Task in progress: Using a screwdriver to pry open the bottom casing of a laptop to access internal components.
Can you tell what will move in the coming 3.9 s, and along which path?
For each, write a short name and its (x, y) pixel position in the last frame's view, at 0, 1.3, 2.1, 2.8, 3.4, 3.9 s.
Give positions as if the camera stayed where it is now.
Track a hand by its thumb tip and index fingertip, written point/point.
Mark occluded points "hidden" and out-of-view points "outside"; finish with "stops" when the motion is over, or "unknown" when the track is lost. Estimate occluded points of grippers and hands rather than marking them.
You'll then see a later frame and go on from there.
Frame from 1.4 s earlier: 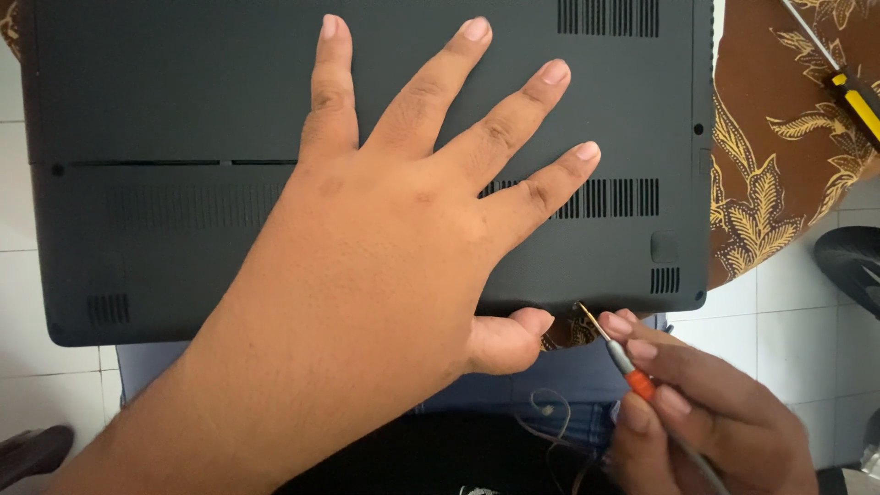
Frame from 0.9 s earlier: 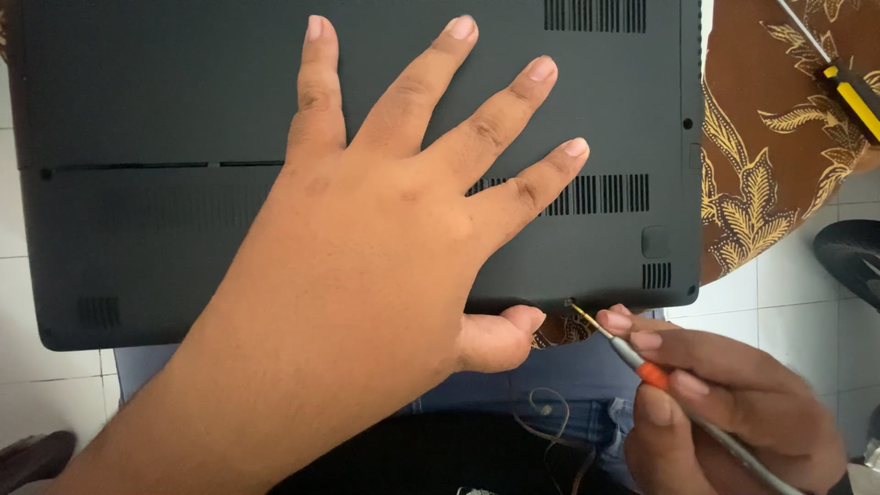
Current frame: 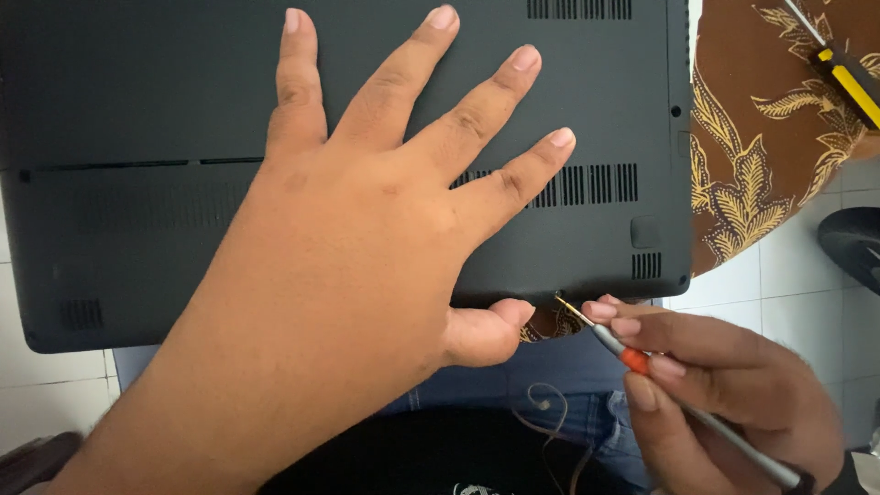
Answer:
silver precision screwdriver with orange band: (674, 393) (715, 345) (713, 247) (755, 227) (788, 242) (764, 265)
left hand: (534, 320)/(560, 145) (522, 317)/(555, 188) (534, 324)/(559, 189) (544, 272)/(522, 352) (554, 333)/(551, 374) (505, 341)/(488, 365)
right hand: (637, 382)/(645, 367) (646, 330)/(646, 320) (667, 270)/(673, 264) (704, 253)/(713, 243) (730, 267)/(738, 254) (710, 277)/(703, 258)

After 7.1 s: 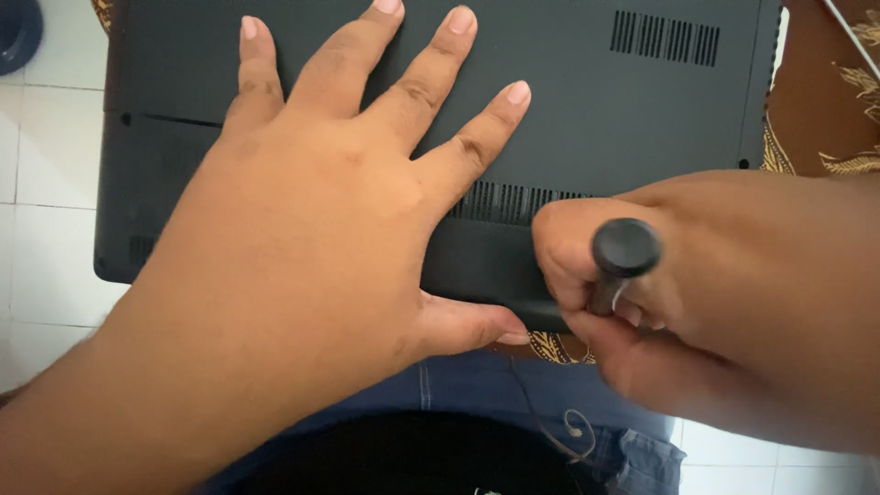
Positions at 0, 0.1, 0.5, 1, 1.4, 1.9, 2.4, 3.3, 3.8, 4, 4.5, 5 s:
silver precision screwdriver with orange band: hidden (597, 285) (804, 386) (689, 424) (670, 447) (693, 438) (670, 437) (650, 409) (671, 402) (721, 411) (680, 408) (634, 405)
left hand: (527, 345)/(517, 95) (525, 342)/(516, 95) (534, 344)/(515, 97) (539, 339)/(509, 89) (531, 326)/(506, 95) (526, 322)/(506, 109) (525, 324)/(511, 117) (519, 326)/(516, 129) (520, 327)/(523, 136) (520, 335)/(522, 144) (515, 340)/(526, 155) (520, 336)/(533, 158)

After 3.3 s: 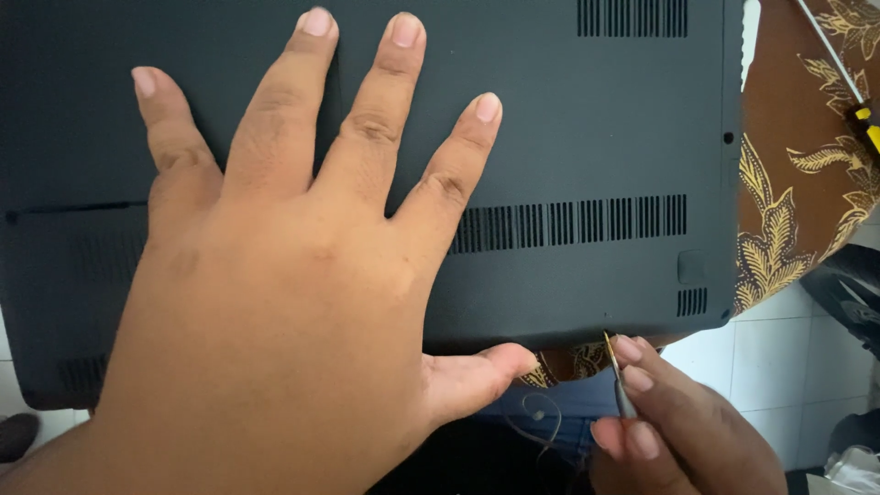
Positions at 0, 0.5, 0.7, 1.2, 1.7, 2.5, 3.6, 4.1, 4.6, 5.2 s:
black laptop: (377, 117) (377, 117) (377, 117) (377, 117) (377, 117) (377, 117) (377, 117) (377, 117) (389, 116) (413, 128)
silver precision screwdriver with orange band: (633, 426) (659, 432) (700, 424) (667, 436) (619, 430) (823, 417) (832, 435) (876, 450) (741, 394) (729, 409)
left hand: (501, 367)/(486, 159) (503, 368)/(494, 167) (503, 379)/(494, 178) (499, 385)/(500, 192) (504, 381)/(508, 196) (516, 386)/(525, 209) (536, 336)/(549, 377) (579, 360)/(538, 445) (70, 312)/outside (183, 375)/outside
right hand: (627, 439)/(621, 369) (644, 431)/(609, 355) (679, 407)/(653, 376) (650, 422)/(643, 381) (616, 420)/(613, 366) (835, 420)/(783, 377) (818, 434)/(811, 409) outside/(852, 405) (677, 344)/(763, 236) (642, 359)/(732, 266)

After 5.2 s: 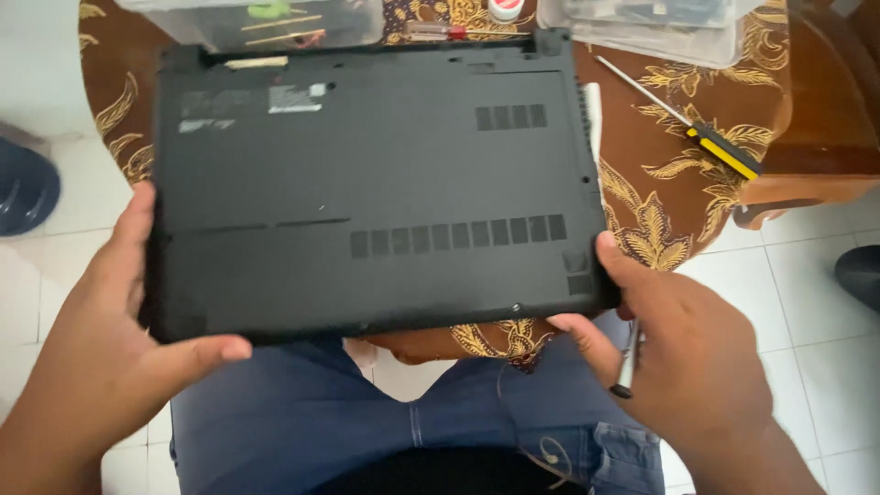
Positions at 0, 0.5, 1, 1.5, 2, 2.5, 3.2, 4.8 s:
black laptop: (377, 187) (384, 178) (382, 180) (356, 176) stops
silver precision screwdriver with orange band: (633, 346) (632, 331) (639, 320) (676, 347) (615, 317) (590, 336) (784, 174) (662, 179)
left hand: (249, 343)/(140, 185) (283, 343)/(239, 218) (267, 343)/(237, 227) (255, 340)/(224, 227) (263, 340)/(238, 234) (256, 336)/(236, 232) (257, 337)/(236, 229) (484, 343)/(482, 202)
right hand: (567, 322)/(607, 241) (570, 317)/(601, 220) (581, 318)/(605, 216) (656, 351)/(659, 325) (593, 314)/(600, 301) (573, 327)/(571, 322) (771, 170)/(796, 152) unknown

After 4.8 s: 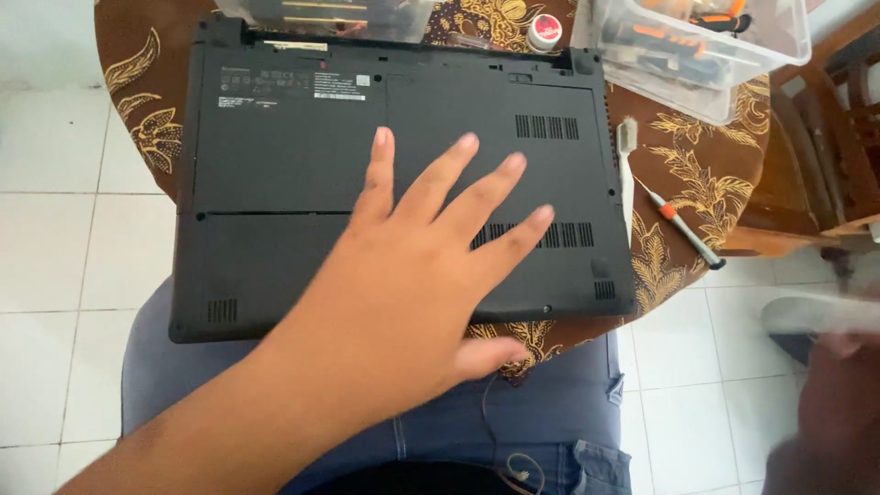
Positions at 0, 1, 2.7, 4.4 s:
yellow and black screwdriver: hidden (713, 394) (676, 341) (672, 332)
left hand: (518, 359)/(537, 222) (514, 329)/(526, 215) (620, 348)/(586, 340) (607, 337)/(589, 339)

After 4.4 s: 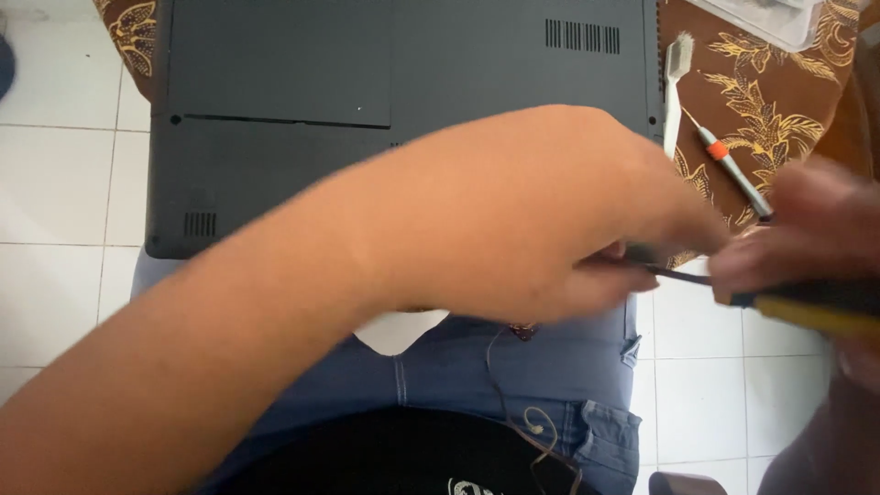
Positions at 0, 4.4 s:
yellow and black screwdriver: (720, 287) (861, 271)
left hand: (646, 284)/(622, 286) (499, 317)/(548, 46)
right hand: (860, 339)/(773, 181) (805, 299)/(822, 170)

